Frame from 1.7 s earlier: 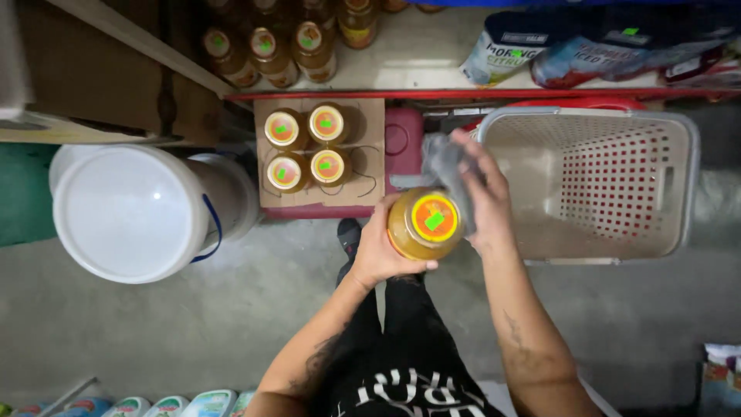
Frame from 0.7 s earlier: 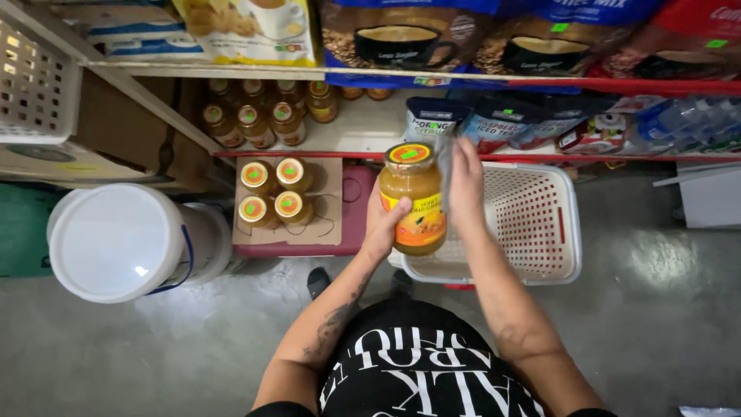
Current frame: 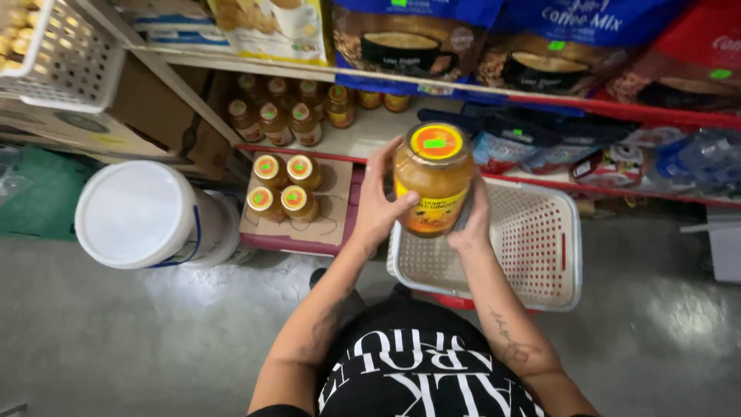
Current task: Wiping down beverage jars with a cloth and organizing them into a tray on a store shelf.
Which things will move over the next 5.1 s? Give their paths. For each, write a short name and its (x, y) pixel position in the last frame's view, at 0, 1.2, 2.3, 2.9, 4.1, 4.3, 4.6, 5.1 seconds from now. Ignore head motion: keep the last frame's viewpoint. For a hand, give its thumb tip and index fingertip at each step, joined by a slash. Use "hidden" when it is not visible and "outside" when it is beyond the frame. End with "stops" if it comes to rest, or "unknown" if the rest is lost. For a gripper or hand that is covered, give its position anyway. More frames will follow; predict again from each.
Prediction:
glass jar of honey citron tea: (433, 181) (356, 141) (369, 168) (375, 174) (374, 159) (349, 146) (362, 141) (368, 146)
gray cleaning cloth: (465, 208) (399, 164) (414, 185) (399, 112) (387, 94) (362, 87) (388, 189) (399, 112)
left hand: (417, 200)/(395, 142) (327, 139)/(331, 106) (342, 179)/(349, 136) (366, 182)/(364, 140) (349, 157)/(366, 128) (337, 139)/(358, 117) (326, 135)/(346, 110) (367, 142)/(365, 111)
right hand: (476, 175)/(451, 162) (408, 153)/(387, 136) (418, 173)/(394, 161) (421, 125)/(410, 118) (411, 101)/(407, 91) (368, 131)/(377, 98) (411, 142)/(386, 132) (383, 151)/(408, 107)

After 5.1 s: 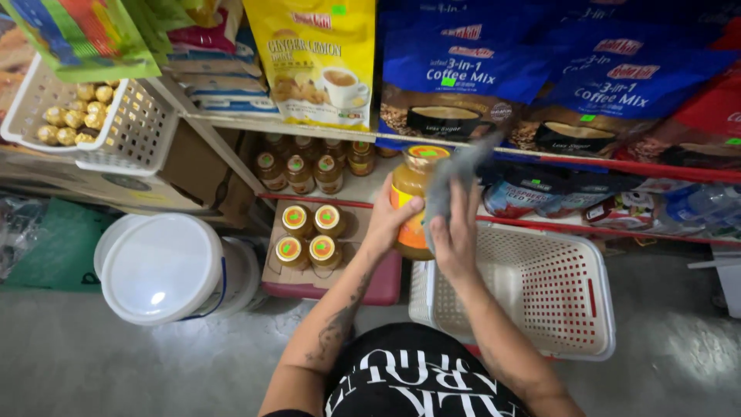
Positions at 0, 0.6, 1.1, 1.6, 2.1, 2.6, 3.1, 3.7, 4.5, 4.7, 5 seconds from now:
glass jar of honey citron tea: (417, 202) (398, 181) (405, 208) (405, 200) (413, 198) (402, 201) (410, 205) (402, 196) (420, 194) (405, 201) (413, 210)
gray cleaning cloth: (454, 176) (448, 199) (434, 165) (439, 178) (452, 195) (441, 204) (415, 262) (450, 193) (465, 201) (437, 196) (453, 168)
left hand: (419, 199)/(412, 170) (372, 198)/(374, 163) (401, 211)/(396, 179) (391, 209)/(386, 169) (418, 212)/(397, 168) (379, 209)/(388, 176) (381, 215)/(398, 174) (408, 216)/(397, 177) (431, 220)/(396, 173) (407, 215)/(402, 183) (406, 212)/(402, 180)
right hand: (442, 210)/(460, 172) (462, 197)/(430, 178) (435, 178)/(439, 167) (451, 195)/(433, 184) (451, 217)/(446, 199) (455, 222)/(445, 204) (452, 205)/(423, 191) (456, 200)/(452, 183) (475, 208)/(460, 188) (434, 229)/(438, 196) (463, 196)/(443, 179)

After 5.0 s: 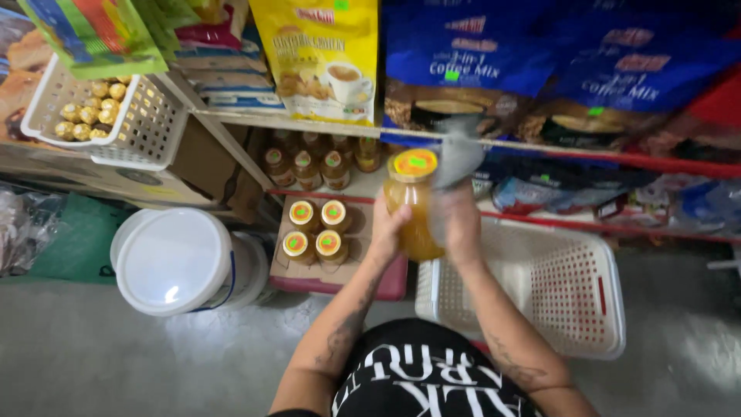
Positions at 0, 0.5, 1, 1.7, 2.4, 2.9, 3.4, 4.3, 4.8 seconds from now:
glass jar of honey citron tea: (416, 205) (424, 192) (405, 201) (337, 181) (366, 249) (418, 297) (476, 316) (428, 306) (401, 268)
gray cleaning cloth: (456, 162) (451, 231) (431, 161) (399, 204) (386, 192) (438, 278) (475, 332) (479, 219) (444, 265)
left hand: (408, 207)/(405, 175) (398, 202)/(392, 146) (382, 205)/(391, 177) (311, 185)/(343, 167) (371, 236)/(376, 213) (413, 277)/(418, 252) (456, 326)/(427, 241) (431, 309)/(408, 232) (405, 272)/(386, 216)
right hand: (466, 190)/(446, 173) (469, 203)/(444, 187) (440, 176)/(431, 149) (398, 206)/(400, 180) (388, 219)/(396, 203) (445, 299)/(447, 260) (503, 288)/(473, 267) (496, 246)/(485, 220) (431, 284)/(437, 257)

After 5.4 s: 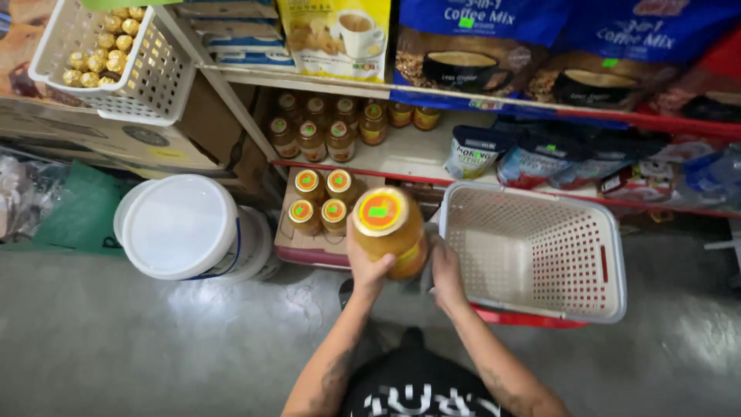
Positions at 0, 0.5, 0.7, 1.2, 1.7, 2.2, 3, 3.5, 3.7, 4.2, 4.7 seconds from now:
glass jar of honey citron tea: (390, 232) (396, 226) (400, 206) (404, 159) (403, 163) (400, 157) (394, 145) stops
glass jar of honey citron tea: (342, 186) (342, 186) (342, 186) (342, 186) (342, 186) (342, 186) (342, 186) (339, 202) (351, 200) (374, 222) (400, 235)
gray cleaning cloth: (430, 261) (407, 275) (393, 251) (398, 187) (402, 189) (403, 193) (362, 185) (360, 191) (374, 192) (394, 209) (418, 226)
left hand: (394, 259)/(365, 207) (398, 250)/(381, 200) (396, 232)/(383, 183) (403, 167)/(398, 146) (406, 167)/(400, 156) (399, 160)/(394, 157) (346, 172)/(336, 176) (329, 191)/(327, 183) (342, 209)/(341, 184) (373, 243)/(362, 199) (408, 263)/(394, 205)
right hand: (436, 244)/(433, 231) (386, 266)/(401, 231) (385, 232)/(410, 205) (397, 170)/(423, 160) (394, 172)/(407, 163) (409, 162)/(416, 157) (358, 182)/(363, 173) (333, 211)/(345, 186) (349, 206)/(362, 187) (383, 218)/(400, 192) (405, 224)/(419, 196)

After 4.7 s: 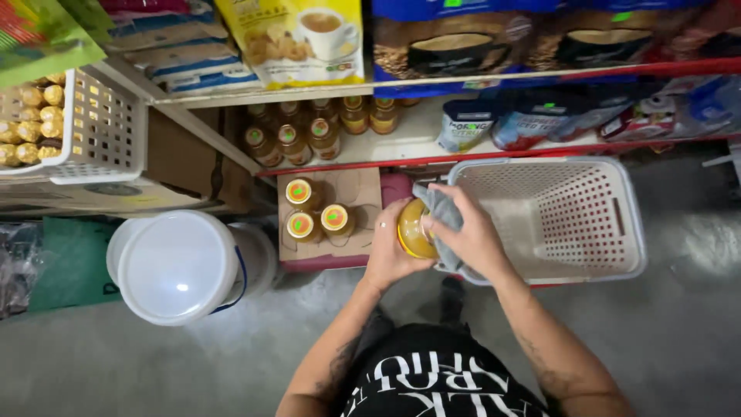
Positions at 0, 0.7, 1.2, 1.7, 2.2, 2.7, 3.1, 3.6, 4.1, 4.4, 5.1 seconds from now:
glass jar of honey citron tea: (419, 229) (552, 216) (534, 218) (476, 197) (485, 201) (485, 200) (494, 190) (485, 202) (420, 163) (428, 139) (439, 166)
gray cleaning cloth: (441, 220) (544, 179) (530, 179) (494, 211) (500, 208) (502, 168) (509, 226) (508, 186) (456, 214) (452, 208) (457, 234)
left hand: (436, 259)/(407, 201) (515, 208)/(493, 173) (496, 197)/(480, 171) (445, 191)/(435, 152) (470, 203)/(438, 150) (462, 186)/(444, 153) (475, 187)/(449, 138) (465, 201)/(454, 161) (395, 171)/(404, 133) (444, 183)/(396, 106) (408, 170)/(419, 125)
right hand: (426, 221)/(434, 187) (558, 140)/(537, 138) (540, 149)/(534, 152) (498, 177)/(471, 167) (514, 167)/(514, 132) (508, 152)/(528, 105) (519, 183)/(491, 173) (496, 148)/(474, 142) (455, 172)/(432, 167) (475, 176)/(459, 159) (477, 180)/(454, 167)

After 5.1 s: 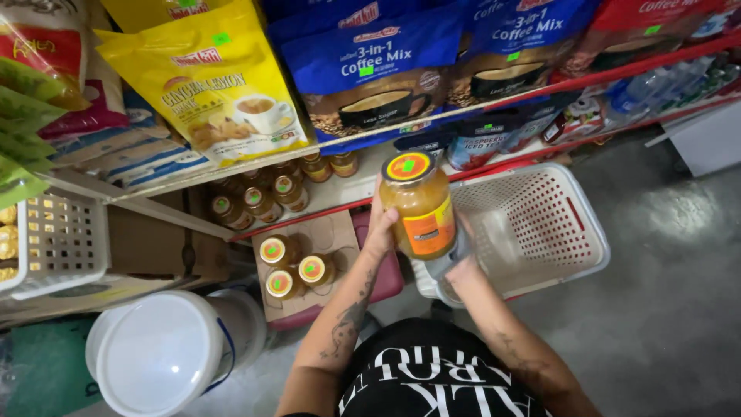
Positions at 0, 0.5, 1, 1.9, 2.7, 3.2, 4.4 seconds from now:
glass jar of honey citron tea: (419, 206) (444, 214) (465, 187) (444, 208) (428, 190) (418, 189) (428, 202)
gray cleaning cloth: (450, 255) (461, 189) (533, 201) (470, 169) (462, 220) (446, 175) (454, 180)
left hand: (393, 212)/(394, 166) (435, 203)/(437, 178) (421, 187)/(459, 162) (437, 194)/(436, 173) (431, 186)/(402, 152) (415, 184)/(408, 160) (421, 203)/(409, 170)
right hand: (457, 202)/(434, 194) (462, 190)/(467, 148) (523, 221)/(540, 182) (466, 191)/(465, 165) (464, 182)/(440, 174) (444, 182)/(456, 142) (456, 148)/(440, 137)

